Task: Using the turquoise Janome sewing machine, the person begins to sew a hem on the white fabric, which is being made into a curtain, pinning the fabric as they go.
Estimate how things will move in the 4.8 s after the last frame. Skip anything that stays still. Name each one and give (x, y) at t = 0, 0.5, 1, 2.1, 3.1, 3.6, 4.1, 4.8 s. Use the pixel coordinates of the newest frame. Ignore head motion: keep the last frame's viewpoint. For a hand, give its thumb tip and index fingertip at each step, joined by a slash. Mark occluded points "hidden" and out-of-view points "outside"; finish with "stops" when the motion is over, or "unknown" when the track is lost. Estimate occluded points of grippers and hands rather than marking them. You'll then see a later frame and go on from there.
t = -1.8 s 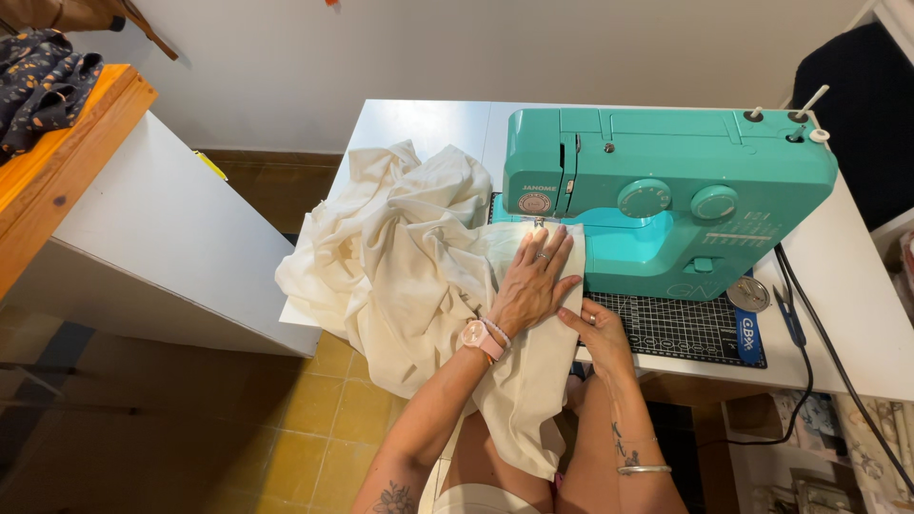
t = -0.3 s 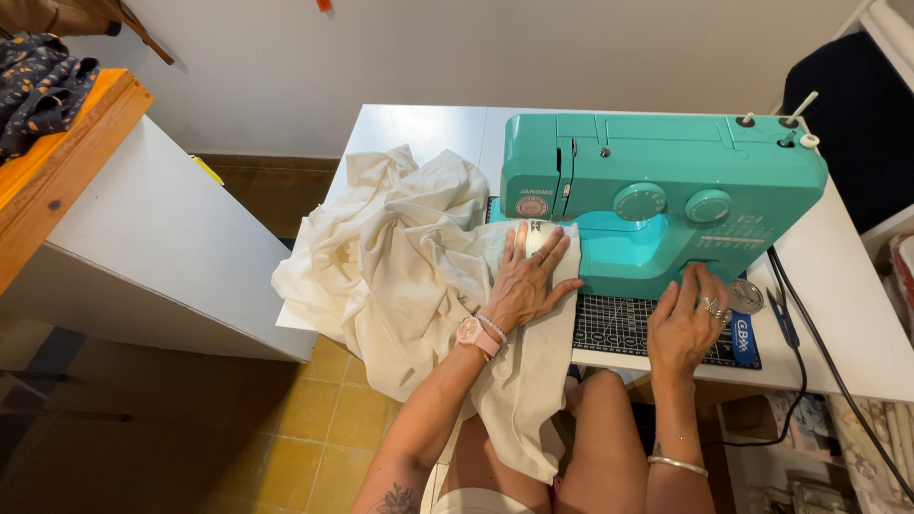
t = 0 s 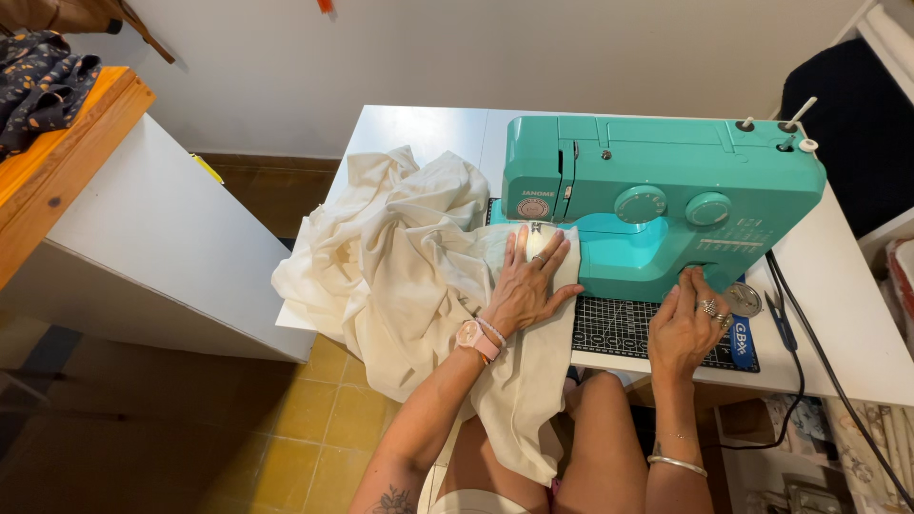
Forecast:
white curtain fabric: (433, 288) (432, 287) (431, 290) (444, 289) (445, 274) (435, 307) (444, 297) (431, 288)
left hand: (583, 288)/(569, 239) (585, 292)/(569, 240) (576, 276)/(569, 237) (454, 289)/(447, 278) (318, 125)/(312, 140) (429, 207)/(389, 184) (322, 177)/(312, 174) (490, 263)/(487, 266)
right hand: (679, 284)/(684, 269) (623, 302)/(632, 289) (539, 343)/(535, 327) (542, 438)/(529, 426) (575, 392)/(563, 384) (563, 403)/(547, 393) (568, 393)/(549, 380) (554, 430)/(536, 415)

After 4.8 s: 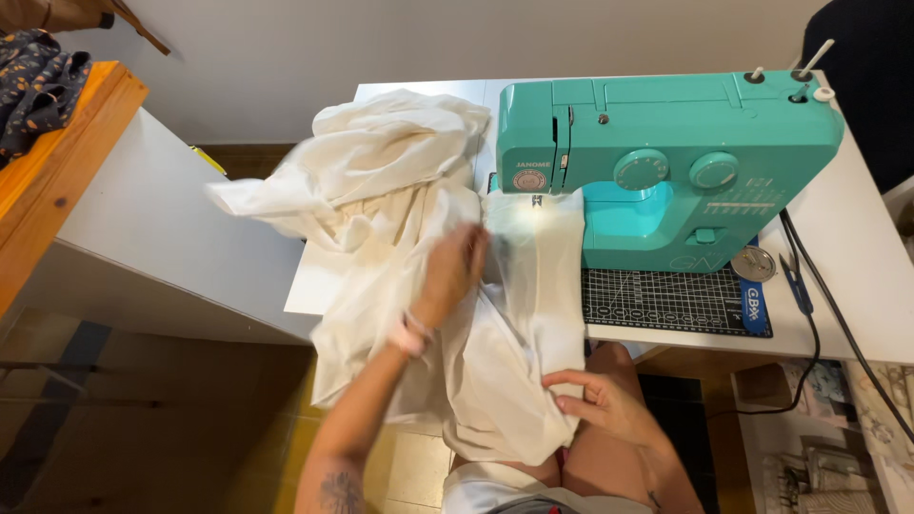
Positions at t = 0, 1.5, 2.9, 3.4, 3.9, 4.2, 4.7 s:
white curtain fabric: (428, 264) (437, 261) (439, 247) stops
left hand: (487, 236)/(484, 239) (509, 229)/(509, 197) (580, 258)/(581, 211) (578, 258)/(580, 210) (564, 255)/(567, 217) (547, 236)/(539, 211) (539, 233)/(531, 211)
right hand: (558, 401)/(539, 387) (544, 306)/(549, 307) (546, 309)/(545, 309) (544, 306)/(543, 307) (561, 297)/(562, 297) (565, 219)/(566, 192) (553, 236)/(568, 193)

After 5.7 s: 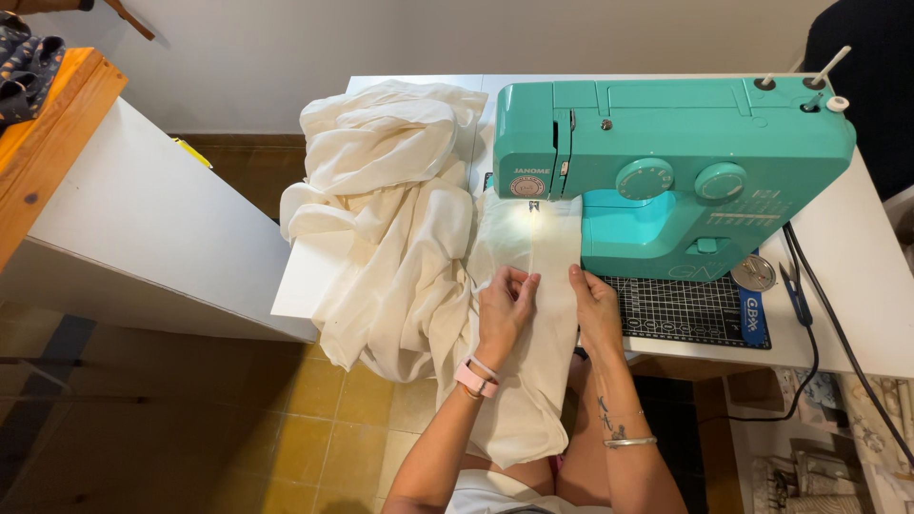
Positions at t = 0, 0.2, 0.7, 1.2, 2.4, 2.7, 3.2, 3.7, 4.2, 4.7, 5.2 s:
left hand: (533, 274)/(527, 281) (555, 259)/(546, 233) (545, 255)/(549, 226) (538, 254)/(537, 229) (539, 241)/(535, 224) (510, 235)/(499, 209) (498, 179)/(496, 185) (491, 181)/(489, 158) (543, 327)/(534, 340) (548, 352)/(530, 354) (519, 218)/(515, 192)
right hand: (569, 265)/(556, 267) (571, 267)/(557, 273) (570, 275)/(576, 234) (570, 273)/(581, 224) (570, 258)/(578, 211) (567, 273)/(581, 227) (560, 323)/(559, 290) (542, 336)/(539, 304) (577, 332)/(575, 303) (561, 330)/(550, 323) (541, 334)/(542, 328)

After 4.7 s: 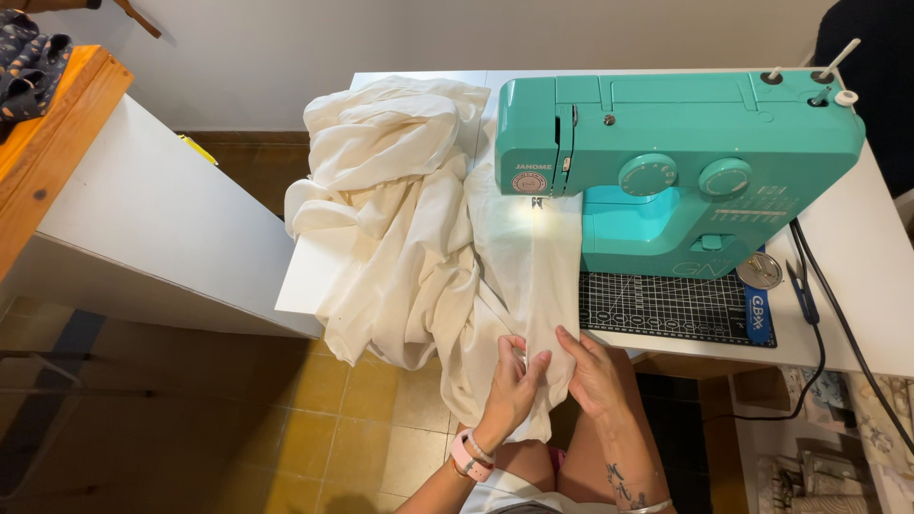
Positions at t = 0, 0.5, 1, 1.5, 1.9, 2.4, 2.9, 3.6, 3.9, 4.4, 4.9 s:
left hand: (545, 353)/(527, 355) (516, 218)/(513, 191) (551, 287)/(526, 273) (550, 299)/(526, 268) (582, 255)/(582, 213) (544, 240)/(545, 219) (538, 235)/(537, 216) (535, 232)/(530, 219) (534, 230)/(528, 220) (539, 240)/(534, 230) (527, 239)/(535, 230)
right hand: (558, 331)/(548, 324) (538, 335)/(539, 328) (582, 316)/(548, 310) (563, 329)/(549, 325) (549, 348)/(540, 337) (567, 237)/(567, 217) (564, 233)/(569, 203) (563, 230)/(569, 200) (563, 228)/(569, 198) (569, 243)/(569, 218) (574, 265)/(558, 270)

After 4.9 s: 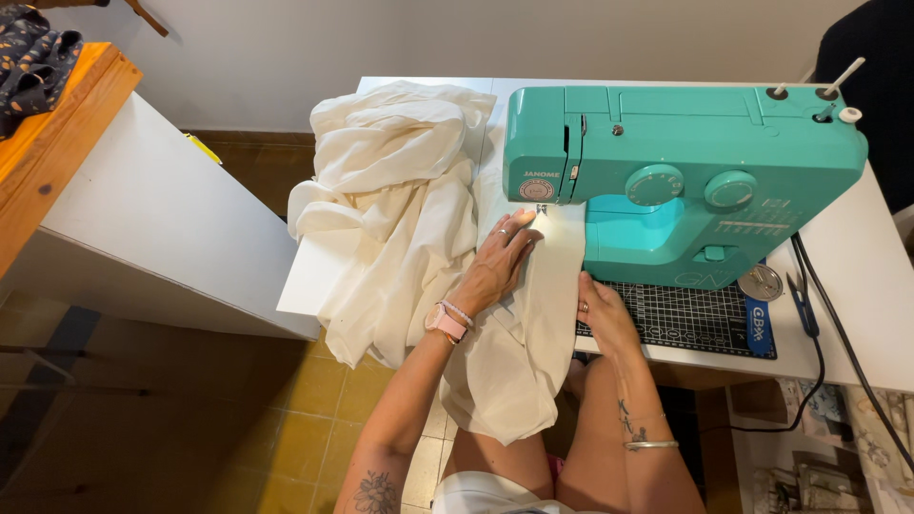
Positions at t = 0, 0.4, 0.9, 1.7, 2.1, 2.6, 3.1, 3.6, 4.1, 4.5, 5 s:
left hand: (535, 245)/(542, 236) (534, 248)/(541, 239) (536, 256)/(543, 241) (539, 247)/(542, 232) (541, 237)/(541, 225) (513, 253)/(504, 226) (455, 245)/(465, 218) (544, 335)/(543, 340) (563, 380)/(570, 378) (550, 427)/(547, 431) (517, 289)/(517, 272)
right hand: (580, 272)/(563, 277) (594, 270)/(587, 271) (573, 250)/(575, 219) (569, 241)/(576, 209) (576, 228)/(576, 202) (575, 293)/(590, 281) (557, 354)/(546, 343) (573, 377)/(571, 375) (575, 358)/(557, 358) (571, 358)/(553, 355) (577, 316)/(591, 302)

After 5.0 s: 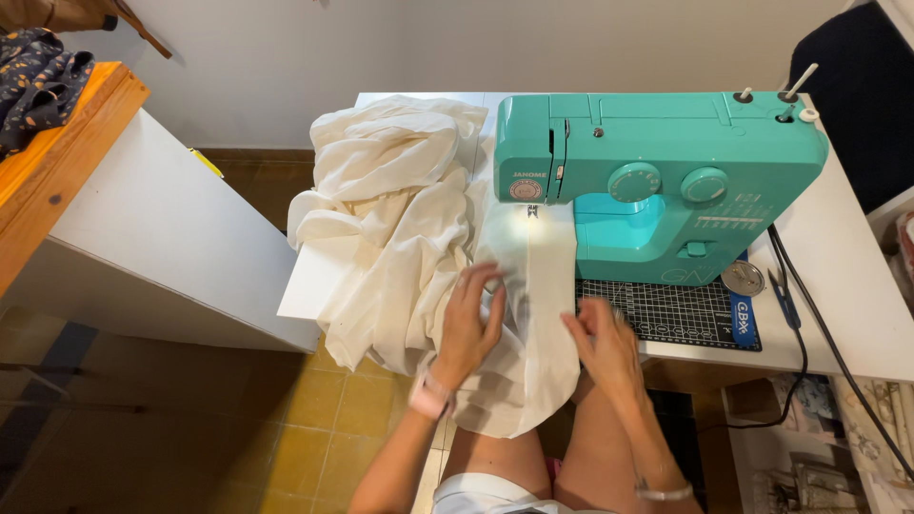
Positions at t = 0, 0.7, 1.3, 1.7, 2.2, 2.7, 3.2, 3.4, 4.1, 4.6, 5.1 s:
white curtain fabric: (436, 257) (434, 253) (433, 252) (433, 253) (432, 253) (433, 252) (439, 254) (447, 268) (461, 260) (456, 255) (450, 249)
left hand: (503, 290)/(503, 274) (533, 247)/(534, 230) (535, 246)/(534, 225) (532, 242)/(532, 227) (531, 237)/(529, 225) (528, 254)/(528, 235) (566, 407)/(552, 396) (564, 455)/(555, 450) (448, 132)/(450, 122) (456, 216)/(452, 189) (428, 183)/(439, 162)
right hand: (564, 318)/(578, 304) (558, 253)/(561, 225) (555, 247)/(561, 219) (554, 244)/(561, 215) (564, 240)/(572, 215) (569, 290)/(567, 276) (557, 343)/(550, 332) (568, 367)/(550, 366) (560, 448)/(549, 421) (539, 470)/(534, 438) (535, 455)/(529, 433)

